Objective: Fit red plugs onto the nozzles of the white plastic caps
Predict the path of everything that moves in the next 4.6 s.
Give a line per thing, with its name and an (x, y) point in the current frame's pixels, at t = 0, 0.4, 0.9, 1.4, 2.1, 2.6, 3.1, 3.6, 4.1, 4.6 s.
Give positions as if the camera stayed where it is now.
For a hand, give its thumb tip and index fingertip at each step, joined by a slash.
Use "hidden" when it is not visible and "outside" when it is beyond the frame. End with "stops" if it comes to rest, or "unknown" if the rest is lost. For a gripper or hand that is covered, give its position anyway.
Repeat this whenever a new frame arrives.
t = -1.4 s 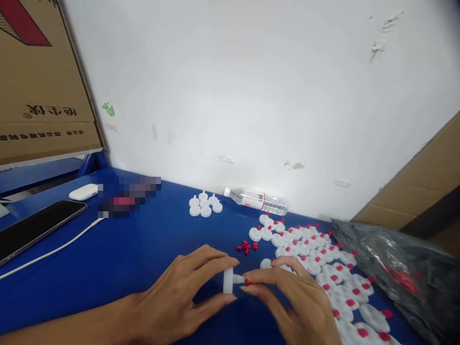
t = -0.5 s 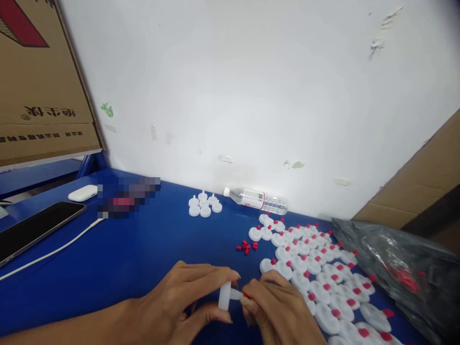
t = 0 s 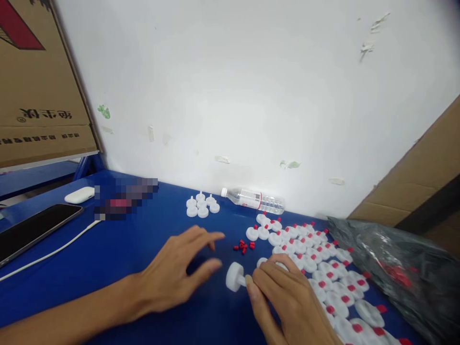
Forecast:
white plastic nozzle cap: (234, 277) (258, 332) (265, 301) stops
white plastic nozzle cap: (192, 211) (192, 211) (192, 226) (205, 239) (211, 257) (219, 276) (220, 285) (222, 291) (222, 303) (231, 271)
small red plug: hidden hidden hidden hidden hidden (245, 275) (238, 285) (240, 289) (244, 282) (248, 275)
left hand: (216, 257)/(223, 237) (193, 218)/(196, 208) (194, 224)/(196, 221) (205, 244)/(216, 231) (213, 262)/(229, 246) (224, 290)/(236, 269) (228, 301)/(237, 268) (230, 312)/(235, 274) (233, 334)/(243, 288) (208, 248)/(219, 224)
right hand: (255, 278)/(253, 302) (247, 289)/(251, 300) (246, 272)/(241, 247) (256, 267)/(244, 246) (265, 270)/(240, 262) (244, 274)/(246, 275) (241, 287)/(242, 296) (236, 287)/(237, 289) (241, 296)/(238, 306) (247, 276)/(242, 279)

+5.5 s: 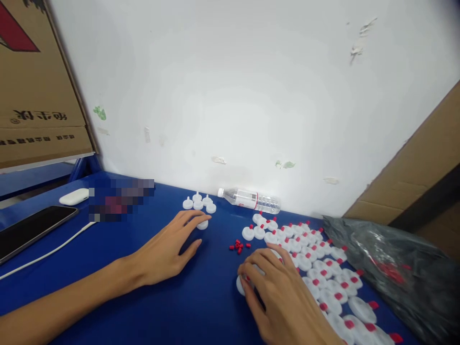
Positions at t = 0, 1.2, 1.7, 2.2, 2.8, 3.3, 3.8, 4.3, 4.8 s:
white plastic nozzle cap: (242, 285) (251, 280) stops
white plastic nozzle cap: (203, 224) (208, 253) (207, 252) (213, 276) (215, 280) (215, 294) (216, 285) (262, 249) (261, 252)
left hand: (198, 240)/(212, 220) (208, 259)/(218, 250) (207, 261)/(220, 250) (212, 286)/(227, 269) (221, 297)/(229, 267) (217, 320)/(227, 278) (222, 304)/(232, 266) (194, 230)/(199, 202) (189, 226)/(197, 203)
right hand: (248, 276)/(238, 281) (249, 271)/(237, 255) (248, 281)/(226, 277) (254, 278)/(227, 269) (239, 278)/(229, 272) (242, 288)/(234, 300) (243, 277)/(236, 290) (279, 250)/(262, 251) (262, 258)/(249, 247)

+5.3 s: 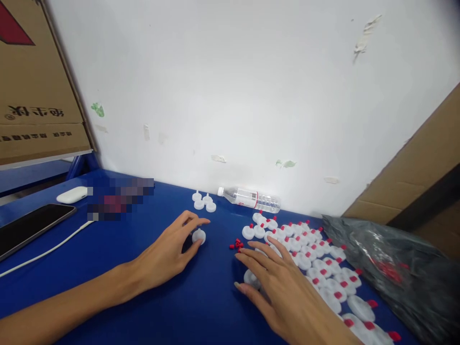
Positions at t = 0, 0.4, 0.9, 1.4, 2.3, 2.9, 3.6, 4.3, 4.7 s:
white plastic nozzle cap: (199, 237) (199, 239) (202, 240) (209, 257) (214, 280) (213, 298) (229, 272) (242, 258) (242, 264)
small red plug: hidden hidden hidden hidden (235, 281) (231, 297) (242, 277) (252, 259) hidden
left hand: (201, 237)/(210, 223) (203, 242)/(207, 235) (206, 245)/(210, 238) (211, 267)/(219, 251) (224, 295)/(233, 264) (214, 314)/(232, 280) (218, 286)/(232, 250) (203, 249)/(214, 240) (203, 250)/(215, 242)
right hand: (240, 283)/(233, 258) (241, 282)/(234, 261) (241, 283)/(226, 285) (256, 274)/(227, 276) (238, 280)/(228, 278) (236, 291)/(237, 315) (245, 275)/(240, 281) (256, 259)/(249, 263) (256, 259)/(250, 262)

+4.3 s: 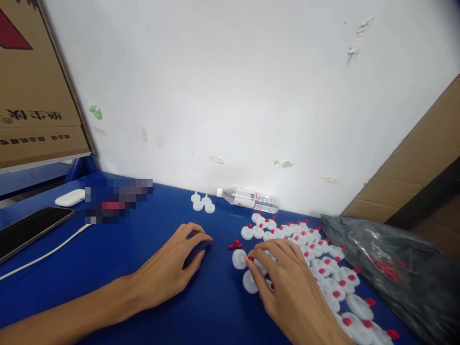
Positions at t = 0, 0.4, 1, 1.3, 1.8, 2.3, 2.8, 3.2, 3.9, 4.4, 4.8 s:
white plastic nozzle cap: (239, 259) (240, 265) (240, 268) (245, 266) (254, 259) hidden hidden hidden hidden hidden hidden
white plastic nozzle cap: (198, 205) (198, 205) (198, 205) (198, 205) (198, 205) (198, 205) (198, 205) (198, 205) (198, 205) (197, 214) (206, 240)
left hand: (202, 250)/(214, 241) (202, 251)/(214, 243) (202, 252)/(215, 244) (202, 252)/(215, 244) (202, 252)/(215, 245) (202, 251)/(213, 242) (202, 251)/(214, 244) (202, 252)/(214, 244) (195, 219)/(195, 206) (197, 222)/(198, 210) (204, 245)/(213, 237)
right hand: (255, 259)/(248, 264) (255, 259)/(249, 262) (239, 278)/(231, 270) (247, 271)/(239, 267) (256, 261)/(249, 258) (251, 264)/(241, 252) (244, 269)/(232, 248) (248, 266)/(234, 248) (254, 265)/(240, 274) (247, 269)/(232, 267) (248, 269)/(238, 272)

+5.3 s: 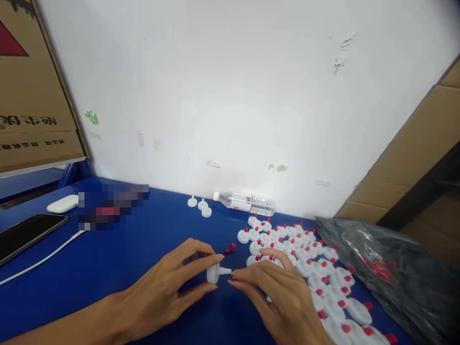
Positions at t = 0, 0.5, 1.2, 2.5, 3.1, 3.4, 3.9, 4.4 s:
white plastic nozzle cap: (214, 272) (215, 288) (213, 303) (245, 250) (234, 244) stops
small red plug: (234, 274) (233, 283) (233, 300) hidden (237, 237) stops
small red plug: hidden hidden hidden hidden (217, 241) (209, 248) (206, 267) hidden
left hand: (209, 282)/(226, 261) (209, 295)/(233, 275) (210, 316)/(231, 285) (201, 270)/(219, 273) (201, 267)/(218, 272) (196, 246)/(209, 247) (192, 214)/(193, 197) (197, 210)/(197, 203)
right hand: (240, 276)/(235, 280) (237, 282)/(234, 289) (233, 303)/(238, 319) (259, 256)/(244, 250) (246, 264)/(232, 249) (245, 266)/(232, 256) (229, 284)/(218, 273) (222, 291)/(210, 290)

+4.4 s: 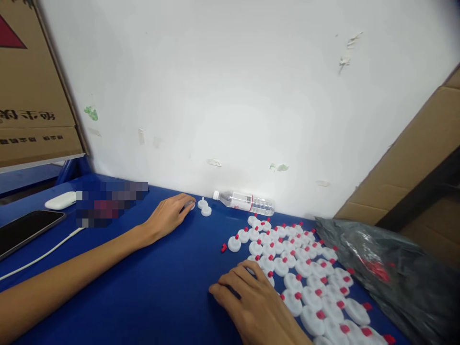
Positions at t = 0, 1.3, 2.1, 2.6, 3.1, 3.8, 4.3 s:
white plastic nozzle cap: (192, 204) (210, 273) (211, 294) (216, 284) (233, 278) (239, 267) (241, 263)
small red plug: hidden (226, 277) (229, 292) hidden hidden hidden hidden
left hand: (197, 209)/(197, 202) (212, 280)/(227, 266) (213, 304)/(226, 284) (222, 304)/(228, 275) (197, 236)/(206, 221) (199, 226)/(201, 215) (200, 228)/(201, 217)
right hand: (222, 291)/(210, 290) (239, 278)/(226, 286) (243, 289)/(234, 307) (237, 281)/(233, 299) (243, 268)/(242, 281) (243, 267)/(232, 262) (221, 278)/(222, 250)

